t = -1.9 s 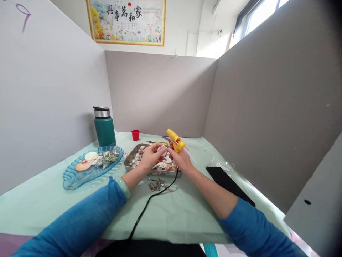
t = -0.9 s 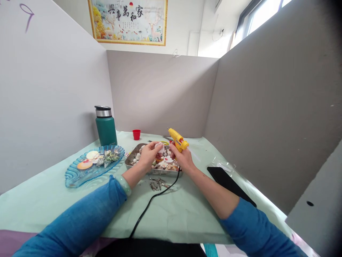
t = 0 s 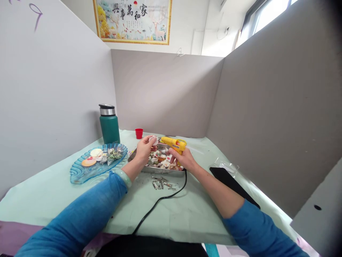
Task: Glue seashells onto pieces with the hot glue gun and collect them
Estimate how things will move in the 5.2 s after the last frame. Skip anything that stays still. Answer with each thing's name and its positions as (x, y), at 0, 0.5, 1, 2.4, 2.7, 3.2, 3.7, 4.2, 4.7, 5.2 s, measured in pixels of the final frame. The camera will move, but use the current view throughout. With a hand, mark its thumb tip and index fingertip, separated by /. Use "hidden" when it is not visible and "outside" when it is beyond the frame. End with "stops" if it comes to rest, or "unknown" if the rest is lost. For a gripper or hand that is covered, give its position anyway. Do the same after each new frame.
small pale pink seashell piece: (153, 139) (153, 139) (153, 140) (154, 140) (153, 140) (154, 140) (153, 140) (154, 141) (154, 141) (159, 143)
left hand: (157, 138)/(156, 138) (158, 138)/(156, 138) (158, 139)/(156, 138) (158, 139)/(156, 138) (158, 139)/(156, 138) (158, 139)/(156, 138) (158, 139)/(156, 138) (158, 139)/(156, 138) (158, 139)/(157, 139) (163, 141)/(163, 140)

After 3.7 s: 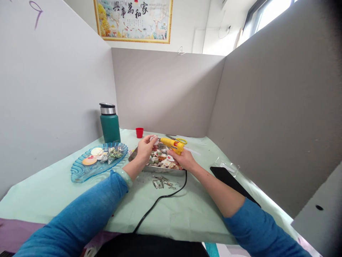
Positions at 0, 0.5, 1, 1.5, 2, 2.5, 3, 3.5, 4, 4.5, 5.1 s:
yellow hot glue gun: (173, 144) (173, 144) (174, 144) (179, 140) (182, 138) stops
small pale pink seashell piece: (154, 139) (155, 140) (155, 140) (160, 142) (165, 145) stops
left hand: (158, 138)/(157, 137) (158, 138)/(157, 137) (159, 138)/(158, 138) (164, 140)/(163, 139) (169, 143)/(169, 143) (170, 144)/(171, 144) stops
right hand: (168, 150)/(170, 155) (168, 150)/(171, 155) (168, 150)/(171, 155) (172, 147)/(174, 148) (173, 146)/(175, 146) stops

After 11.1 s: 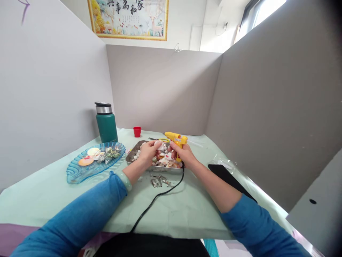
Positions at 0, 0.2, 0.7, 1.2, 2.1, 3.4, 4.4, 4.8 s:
yellow hot glue gun: (177, 139) (177, 139) (176, 142) (174, 142) (173, 143) (172, 143) (170, 145) (174, 142)
small pale pink seashell piece: (159, 144) (159, 143) (157, 142) stops
right hand: (170, 142)/(170, 146) (170, 142)/(170, 147) (169, 146)/(169, 155) (168, 148)/(171, 154) (166, 150)/(170, 155) (166, 150)/(171, 156) (165, 150)/(169, 155) (168, 148)/(171, 153)

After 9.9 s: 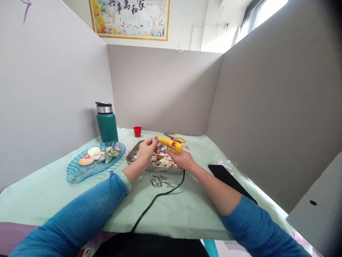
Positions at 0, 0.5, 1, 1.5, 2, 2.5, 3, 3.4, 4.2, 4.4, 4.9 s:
yellow hot glue gun: (172, 145) (172, 145) (172, 144) (175, 143) (178, 139) (178, 139) (178, 139) (179, 139) (184, 137) stops
small pale pink seashell piece: (154, 140) (154, 140) (155, 140) (157, 140) (162, 143) (163, 144) (163, 144) (163, 144) (162, 143) stops
left hand: (160, 139)/(160, 140) (160, 139)/(160, 140) (160, 139)/(160, 139) (162, 140)/(161, 139) (166, 142)/(167, 142) (167, 144)/(168, 143) (167, 143)/(167, 145) (167, 143)/(167, 144) (166, 142)/(165, 144) stops
right hand: (168, 151)/(171, 155) (168, 151)/(171, 156) (168, 151)/(171, 156) (168, 149)/(172, 154) (171, 145)/(171, 148) (170, 146)/(172, 150) (171, 144)/(171, 148) (171, 144)/(171, 148) (177, 140)/(176, 146) stops

